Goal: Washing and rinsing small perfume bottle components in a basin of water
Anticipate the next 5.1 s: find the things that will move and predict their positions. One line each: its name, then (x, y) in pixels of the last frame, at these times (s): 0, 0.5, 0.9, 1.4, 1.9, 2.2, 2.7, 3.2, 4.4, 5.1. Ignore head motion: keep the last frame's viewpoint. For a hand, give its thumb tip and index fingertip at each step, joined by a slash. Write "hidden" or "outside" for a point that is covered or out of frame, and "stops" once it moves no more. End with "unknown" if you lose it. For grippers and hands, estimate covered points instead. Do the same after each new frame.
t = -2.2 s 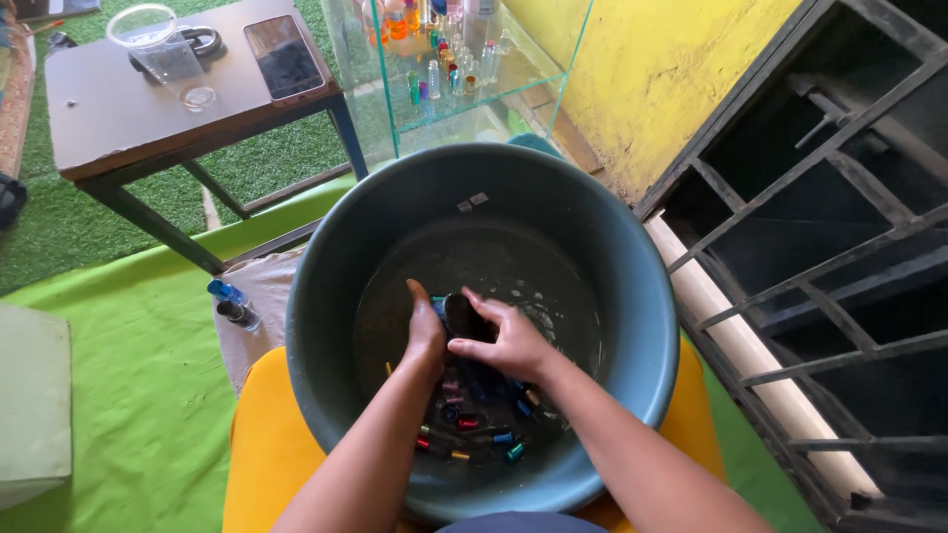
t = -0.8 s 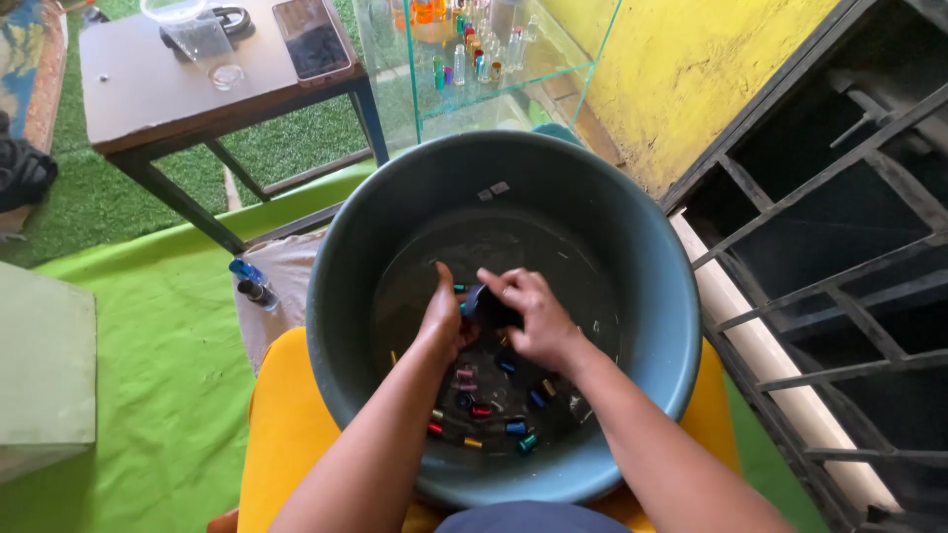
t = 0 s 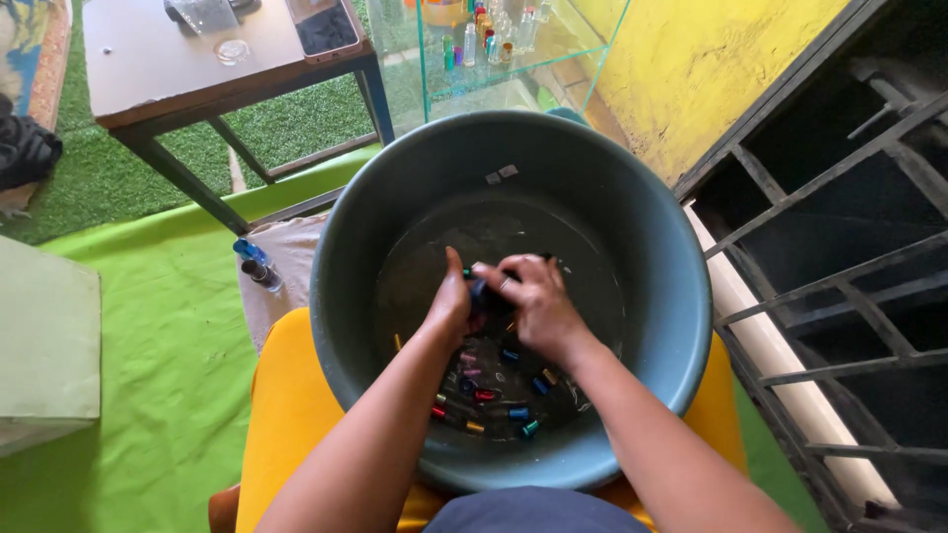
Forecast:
black and blue sponge: (496, 295) (506, 301) (517, 284) (544, 302) (553, 301) (571, 304) (575, 311) (551, 305) (546, 247) (560, 245)
small clear glass perfume bottle: hidden hidden hidden hidden hidden hidden hidden (502, 256) hidden (533, 230)
left hand: (451, 249)/(490, 289) (462, 242)/(496, 292) (492, 251)/(499, 312) (513, 354)/(484, 389) (492, 362)/(457, 381) (491, 358)/(454, 374) (483, 350)/(450, 361) (522, 248)/(515, 248) (522, 271)/(552, 234) (521, 273)/(524, 244)
right hand: (519, 302)/(477, 269) (533, 308)/(493, 265) (539, 304)/(501, 259) (556, 312)/(534, 271) (550, 292)/(538, 272) (552, 293)/(541, 270) (554, 297)/(539, 271) (557, 326)/(558, 271) (532, 291)/(549, 206) (545, 274)/(564, 208)

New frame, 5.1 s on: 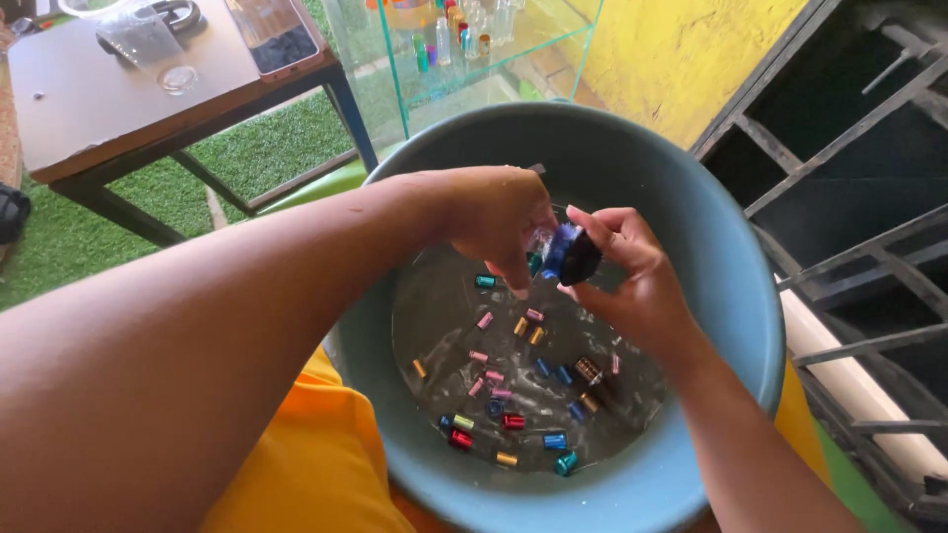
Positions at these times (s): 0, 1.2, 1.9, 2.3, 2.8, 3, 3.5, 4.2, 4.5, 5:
black and blue sponge: (572, 255) (554, 261) (560, 324) (563, 268) (565, 262) (567, 264) (560, 269) (561, 333) (579, 392) (579, 392)
small clear glass perfume bottle: (539, 241) (529, 227) hidden hidden (523, 272) (527, 264) (512, 252) hidden hidden hidden
left hand: (532, 294)/(530, 259) (509, 278)/(518, 250) (468, 253)/(471, 270) (512, 254)/(504, 264) (525, 274)/(526, 267) (526, 275)/(526, 266) (503, 270)/(505, 265) (475, 265)/(478, 273) (513, 245)/(504, 259) (524, 257)/(537, 274)
right hand: (558, 289)/(571, 211) (538, 301)/(554, 214) (546, 347)/(534, 285) (541, 298)/(568, 219) (543, 291)/(563, 220) (543, 288)/(567, 217) (546, 293)/(562, 221) (538, 347)/(544, 303) (627, 224)/(614, 234) (604, 205)/(572, 226)

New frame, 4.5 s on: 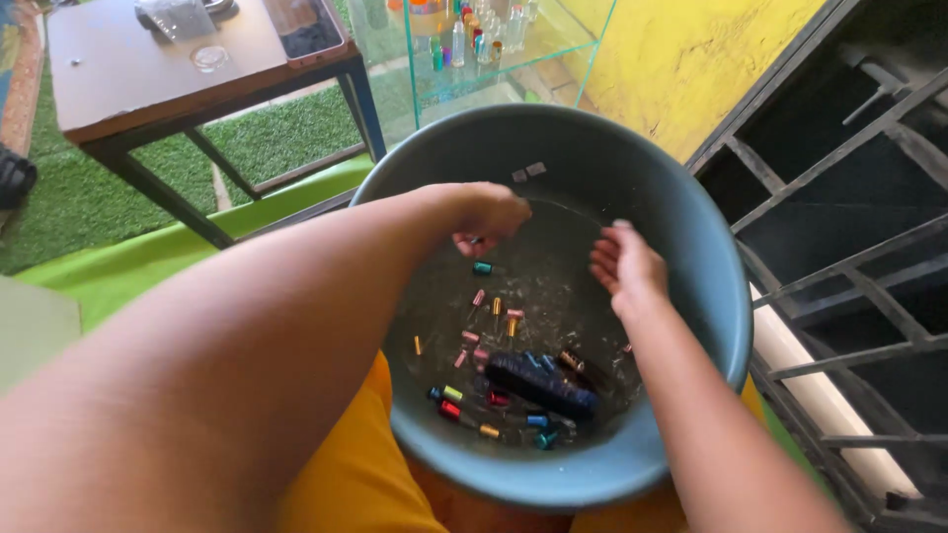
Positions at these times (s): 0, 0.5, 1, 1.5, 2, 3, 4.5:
small clear glass perfume bottle: hidden hidden hidden hidden hidden (614, 223) (583, 212)
teal metallic bottle cap: hidden hidden hidden hidden hidden (601, 226) (569, 188)
left hand: (512, 232)/(502, 245) (521, 248)/(532, 264) (529, 254)/(534, 259) (539, 271)/(514, 250) (533, 252)/(538, 255) (598, 214)/(584, 239) (559, 202)/(564, 194)
right hand: (617, 222)/(605, 232) (597, 201)/(567, 218) (606, 215)/(589, 223) (630, 242)/(611, 239) (580, 203)/(569, 243) (633, 190)/(610, 241) (565, 216)/(577, 206)

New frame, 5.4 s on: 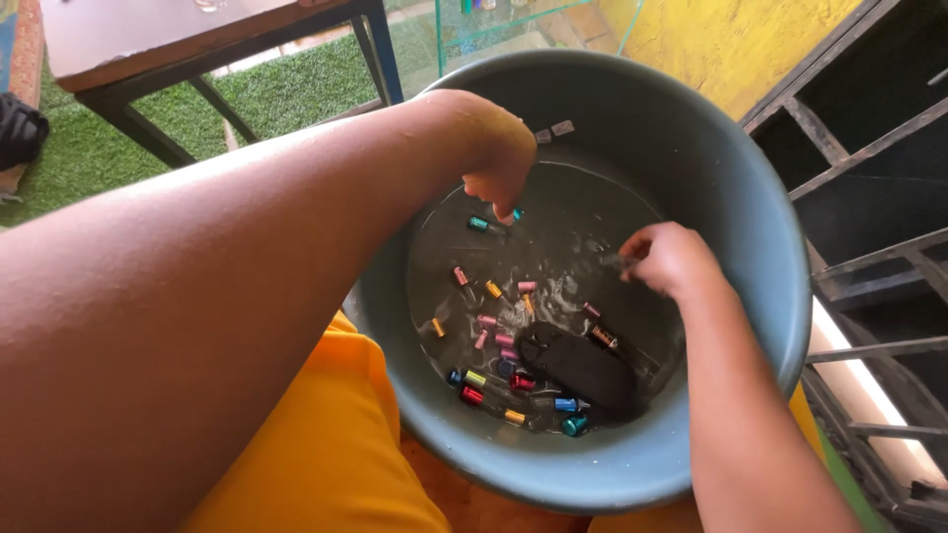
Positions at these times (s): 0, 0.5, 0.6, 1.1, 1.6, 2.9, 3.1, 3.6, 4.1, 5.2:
small clear glass perfume bottle: (618, 262) hidden hidden hidden hidden (584, 277) (575, 243) (603, 162) (611, 169) (611, 198)
teal metallic bottle cap: (514, 215) (508, 188) (505, 185) (503, 176) (502, 177) (506, 170) (498, 165) (533, 185) (575, 209) hidden
left hand: (511, 221)/(474, 200) (503, 196)/(461, 175) (502, 195)/(456, 176) (501, 188)/(456, 174) (499, 185)/(458, 173) (506, 178)/(464, 169) (513, 163)/(476, 168) (548, 146)/(507, 157) (557, 223)/(521, 238) (532, 121)/(506, 138)
right hand: (625, 275)/(620, 261) (622, 315)/(622, 298) (624, 319)/(625, 304) (628, 327)/(629, 310) (624, 329)/(632, 318) (593, 294)/(594, 277) (574, 255)/(575, 230) (610, 172)/(616, 161) (606, 188)/(607, 151) (634, 154)/(596, 181)

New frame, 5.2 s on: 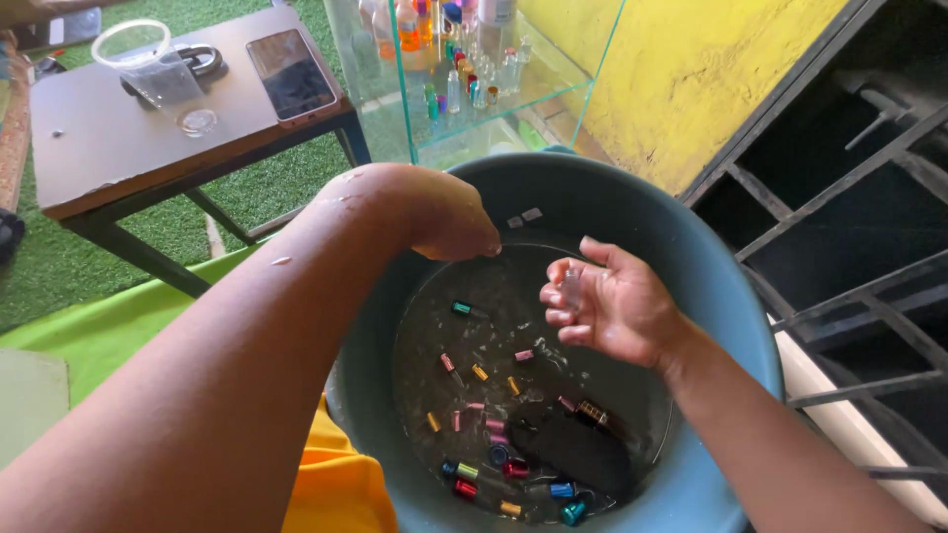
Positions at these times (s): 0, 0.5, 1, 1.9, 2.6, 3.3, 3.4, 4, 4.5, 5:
small clear glass perfume bottle: (572, 290) hidden hidden (553, 375) (544, 373) (554, 356) (553, 353) (519, 363) (590, 175) (499, 97)
teal metallic bottle cap: hidden (487, 251) (477, 256) (472, 257) (476, 271) (472, 286) (474, 289) (458, 290) (397, 151) (445, 125)
left hand: (488, 236)/(467, 247) (499, 251)/(448, 266) (489, 253)/(451, 274) (481, 257)/(444, 276) (478, 279)/(442, 281) (457, 303)/(464, 270) (463, 305)/(459, 278) (451, 302)/(441, 294) (412, 167)/(399, 145) (445, 141)/(444, 133)
right hand: (587, 250)/(556, 275) (591, 343)/(585, 341) (619, 370)/(594, 375) (561, 348)/(535, 333) (544, 378)/(555, 374) (554, 366)/(536, 357) (551, 359)/(534, 351) (537, 366)/(531, 359) (581, 195)/(578, 165) (495, 96)/(506, 84)

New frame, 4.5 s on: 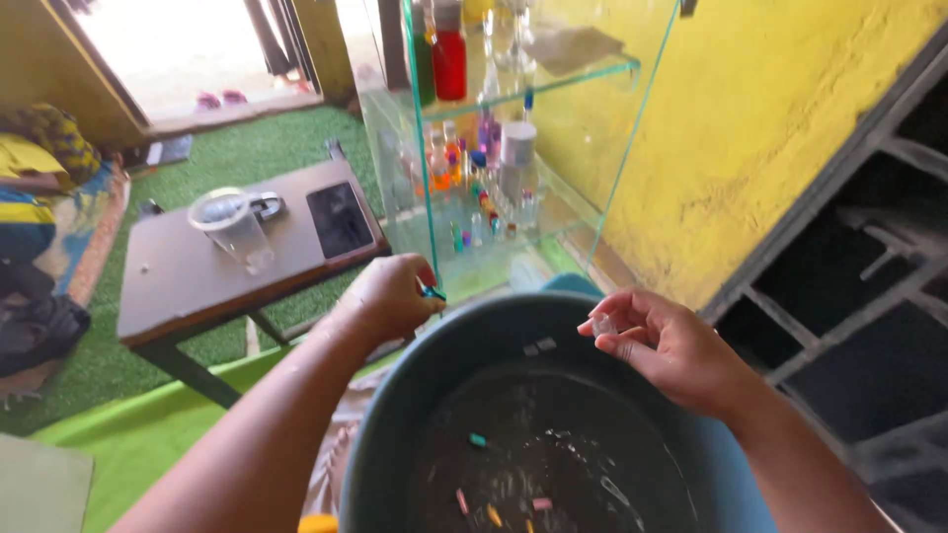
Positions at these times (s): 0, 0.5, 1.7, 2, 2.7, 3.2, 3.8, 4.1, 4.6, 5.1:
small clear glass perfume bottle: (601, 324) (522, 234) (486, 237) hidden hidden hidden hidden hidden hidden hidden
teal metallic bottle cap: (431, 293) (473, 255) hidden hidden hidden hidden hidden hidden hidden hidden
small glass bottle with teal-green cap: (481, 443) (481, 443) (481, 443) (481, 443) hidden hidden hidden hidden (587, 443) (621, 459)
left hand: (443, 308)/(433, 287) (473, 268)/(472, 260) (480, 244)/(474, 237) (478, 253)/(476, 249) (514, 425)/(510, 414) (538, 458)/(538, 464) (547, 454)/(549, 475) (542, 451)/(549, 468) (585, 407)/(581, 459) (607, 471)/(609, 475)
right hand: (594, 342)/(591, 314) (518, 235)/(528, 223) (484, 242)/(490, 231) (531, 223)/(537, 221) (676, 406)/(656, 405) (638, 424)/(614, 423) (573, 435)/(572, 451) (552, 455)/(568, 487) (611, 443)/(602, 480) (656, 451)/(630, 456)

